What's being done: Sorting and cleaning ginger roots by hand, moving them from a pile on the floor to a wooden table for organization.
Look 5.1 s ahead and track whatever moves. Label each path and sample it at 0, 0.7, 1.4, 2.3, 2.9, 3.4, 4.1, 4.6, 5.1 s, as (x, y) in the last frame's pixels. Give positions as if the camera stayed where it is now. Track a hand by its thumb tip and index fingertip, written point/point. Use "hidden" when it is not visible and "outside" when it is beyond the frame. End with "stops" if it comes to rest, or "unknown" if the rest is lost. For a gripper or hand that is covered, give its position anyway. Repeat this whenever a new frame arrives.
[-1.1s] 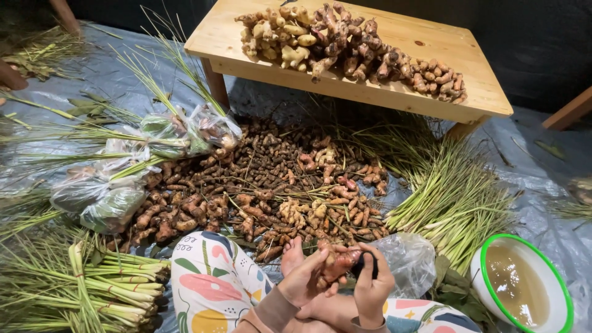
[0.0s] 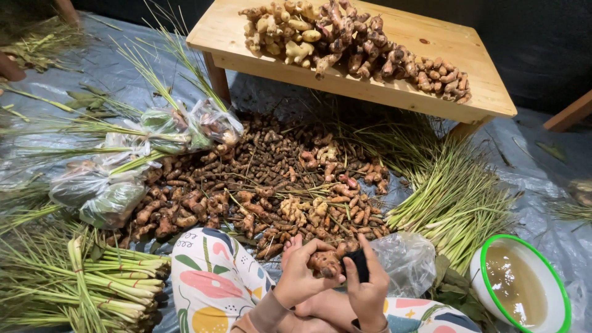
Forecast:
reddish ginger root: (328, 263) (333, 264) (337, 259) (336, 256) (333, 265) (337, 263) (326, 269) (337, 277) (317, 257)
black cleaning cloth: (357, 265) (362, 265) (356, 254) (378, 283) (351, 267) (362, 264) (343, 264) (354, 258) (334, 239)
left hand: (344, 280)/(334, 252) (344, 281)/(328, 239) (332, 267)/(338, 243) (333, 263)/(332, 242) (329, 269)/(338, 254) (331, 260)/(331, 247) (333, 282)/(325, 270) (330, 284)/(332, 275) (313, 241)/(320, 257)
right hand: (347, 259)/(362, 237) (361, 251)/(350, 250) (366, 264)/(357, 240) (405, 281)/(403, 259) (349, 251)/(343, 235) (369, 255)/(360, 241) (338, 257)/(334, 247) (359, 243)/(353, 233) (353, 222)/(344, 212)

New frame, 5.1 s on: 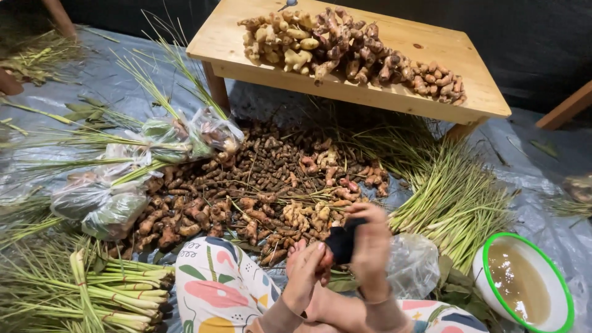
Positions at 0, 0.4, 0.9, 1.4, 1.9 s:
reddish ginger root: (324, 260) (340, 252) (342, 252) (339, 260) (329, 236)
black cleaning cloth: (343, 240) (361, 246) (370, 251) (363, 250) (351, 263)
left hand: (320, 245)/(327, 260) (329, 245)/(323, 262) (329, 246)/(325, 263) (344, 264)/(334, 260) (320, 247)/(321, 226)
right hand: (361, 224)/(352, 215) (350, 246)/(353, 226) (360, 253)/(360, 227) (356, 254)/(353, 235) (343, 267)/(346, 247)

